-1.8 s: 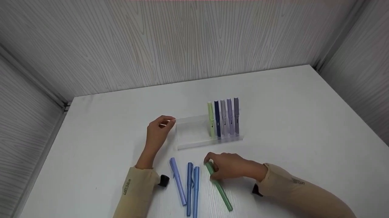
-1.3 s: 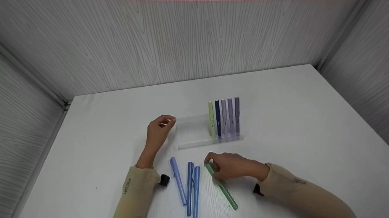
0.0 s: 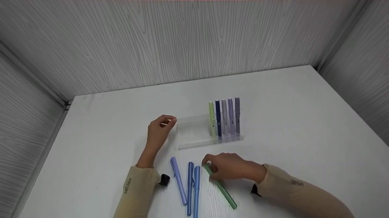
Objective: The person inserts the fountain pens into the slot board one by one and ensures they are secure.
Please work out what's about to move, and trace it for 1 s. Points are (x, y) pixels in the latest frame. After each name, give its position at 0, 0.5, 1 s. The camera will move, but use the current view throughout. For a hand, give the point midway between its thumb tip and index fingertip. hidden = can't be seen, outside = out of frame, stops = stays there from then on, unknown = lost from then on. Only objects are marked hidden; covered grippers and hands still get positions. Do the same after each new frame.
green fountain pen: (221, 187) (221, 187) (219, 174)
right hand: (204, 169) (205, 169) (204, 155)

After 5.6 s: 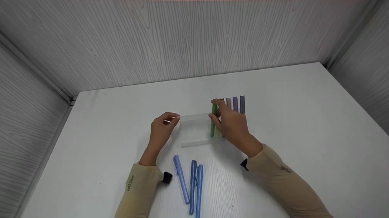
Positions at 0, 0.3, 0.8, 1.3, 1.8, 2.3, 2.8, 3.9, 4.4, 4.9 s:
right hand: (208, 106) (206, 109) (207, 108) (207, 108) (209, 108) (208, 108) (207, 108) (209, 134) (203, 155) (199, 168)

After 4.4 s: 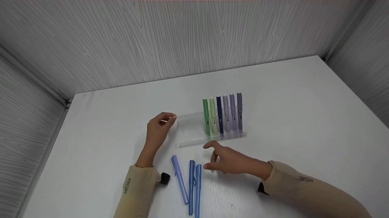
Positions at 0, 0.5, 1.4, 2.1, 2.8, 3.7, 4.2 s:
medium blue fountain pen: (198, 191) (198, 191) (198, 191) (202, 191) (202, 190) (204, 187) (207, 176)
right hand: (201, 154) (198, 167) (194, 172) (196, 172) (195, 171) (197, 167) (199, 156)

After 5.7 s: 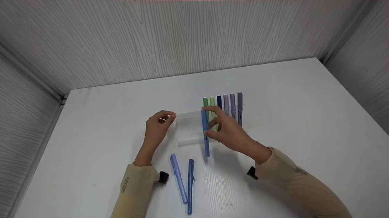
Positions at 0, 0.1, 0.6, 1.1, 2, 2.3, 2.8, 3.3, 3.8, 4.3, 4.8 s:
medium blue fountain pen: (205, 134) (205, 132) (205, 123) (204, 119) (203, 120) (203, 120) (201, 120) stops
right hand: (200, 117) (201, 116) (201, 109) (201, 106) (200, 110) (199, 110) (198, 110) (197, 107) (196, 106) (199, 107) (198, 118)

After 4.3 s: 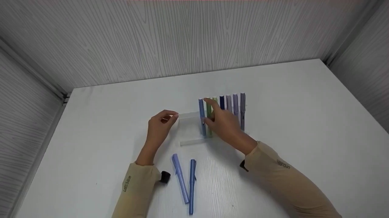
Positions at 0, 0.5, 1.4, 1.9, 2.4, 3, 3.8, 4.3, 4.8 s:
dark blue fountain pen: (192, 187) (192, 187) (192, 187) (192, 187) (192, 187) (192, 186) (193, 186) (195, 184) (198, 179)
right hand: (201, 107) (201, 118) (196, 147) (195, 160) (193, 166) (192, 167) (191, 167) (193, 166) (193, 160)

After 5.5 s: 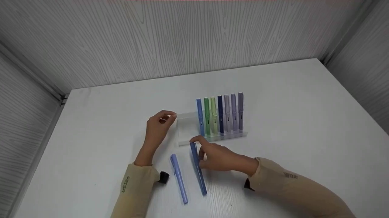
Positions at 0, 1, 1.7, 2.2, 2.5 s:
dark blue fountain pen: (199, 169) (202, 149) (199, 131) (198, 125) (198, 122)
right hand: (193, 149) (197, 130) (196, 115) (195, 110) (195, 109)

